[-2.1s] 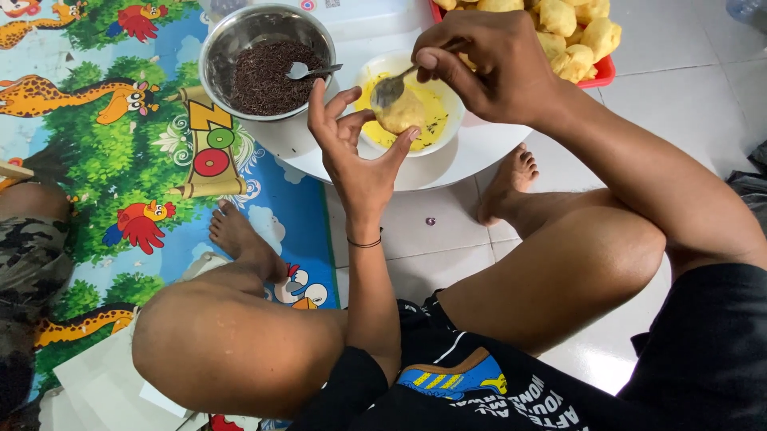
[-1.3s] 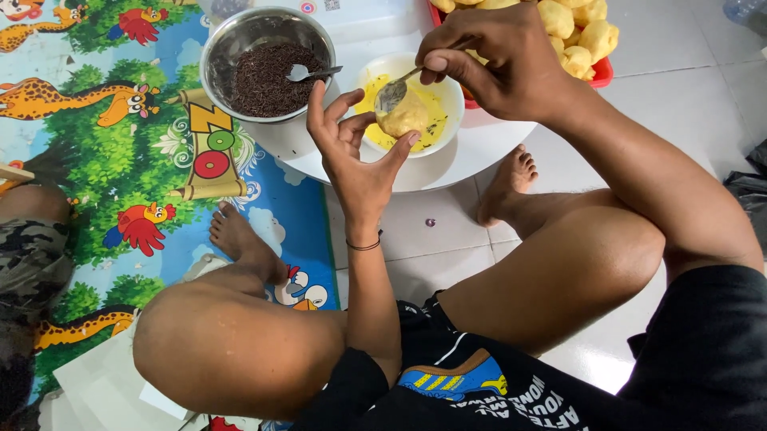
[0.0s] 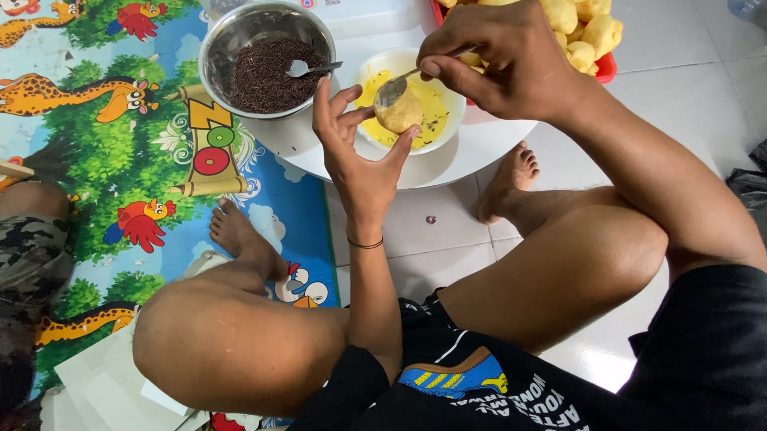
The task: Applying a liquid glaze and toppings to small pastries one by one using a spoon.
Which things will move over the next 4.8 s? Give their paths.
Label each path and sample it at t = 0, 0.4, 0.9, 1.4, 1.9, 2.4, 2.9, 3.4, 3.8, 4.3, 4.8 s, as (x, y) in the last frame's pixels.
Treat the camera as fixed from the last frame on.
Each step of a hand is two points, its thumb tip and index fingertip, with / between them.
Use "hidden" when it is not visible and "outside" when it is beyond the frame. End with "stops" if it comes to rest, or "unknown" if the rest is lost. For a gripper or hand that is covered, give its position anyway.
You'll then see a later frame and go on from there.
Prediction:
metal spoon: (411, 73) (412, 75) (414, 77) (414, 75) (418, 65) (419, 79) (426, 68) (428, 63) (429, 69) (426, 76) (435, 59)
right hand: (430, 63)/(430, 63) (432, 69)/(436, 70) (433, 74)/(441, 73) (434, 72)/(439, 70) (436, 56)/(442, 59) (435, 73)/(442, 66) (444, 53)/(450, 47) (451, 45)/(450, 41) (439, 60)/(445, 57) (439, 67)/(445, 65) (459, 39)/(457, 38)

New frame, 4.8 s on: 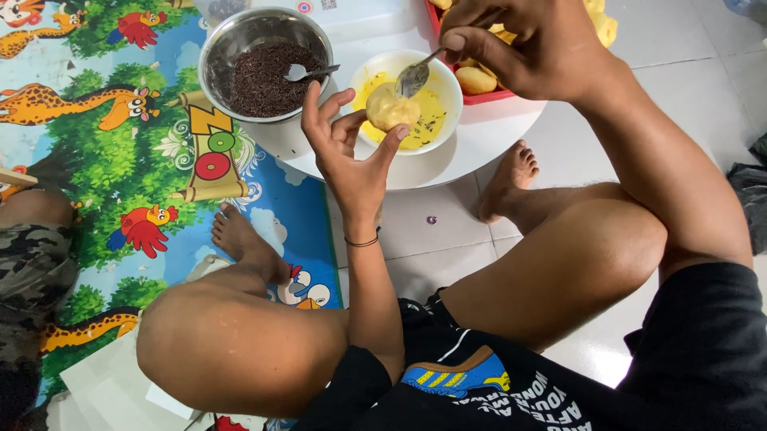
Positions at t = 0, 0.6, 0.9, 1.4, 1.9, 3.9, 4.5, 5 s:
round yellow pastry: (392, 109) (389, 107) (385, 107) (380, 105) (381, 104) (383, 105) (376, 107) (370, 106)
metal spoon: (430, 57) (436, 45) (435, 51) (431, 47) (434, 32) (428, 33) stops
left hand: (407, 130)/(318, 86) (401, 130)/(315, 88) (394, 133)/(312, 88) (382, 132)/(310, 88) (381, 132)/(313, 88) (382, 135)/(321, 89) (368, 133)/(319, 89) (362, 132)/(317, 89)
right hand: (453, 37)/(451, 36) (463, 19)/(463, 22) (459, 22)/(459, 23) (472, 3)/(459, 14) outside/(468, 9) outside unknown

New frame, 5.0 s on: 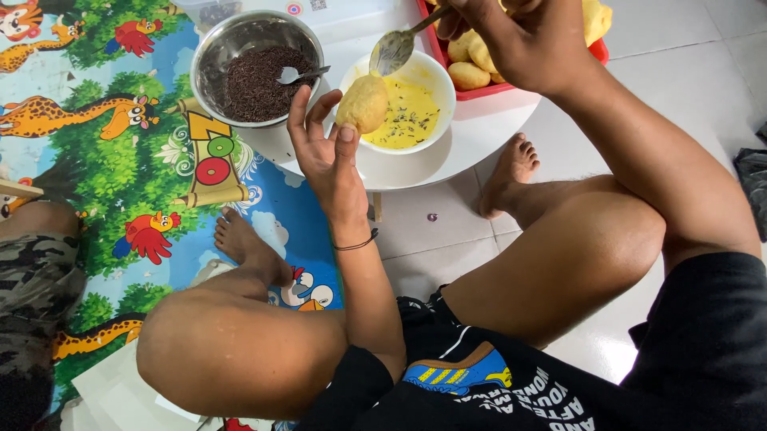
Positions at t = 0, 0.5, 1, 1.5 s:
metal spoon: (416, 30) (420, 26) (417, 47) (414, 47)
right hand: outside (453, 3)/(449, 11) (422, 32)/(421, 31) (422, 35)/(419, 33)

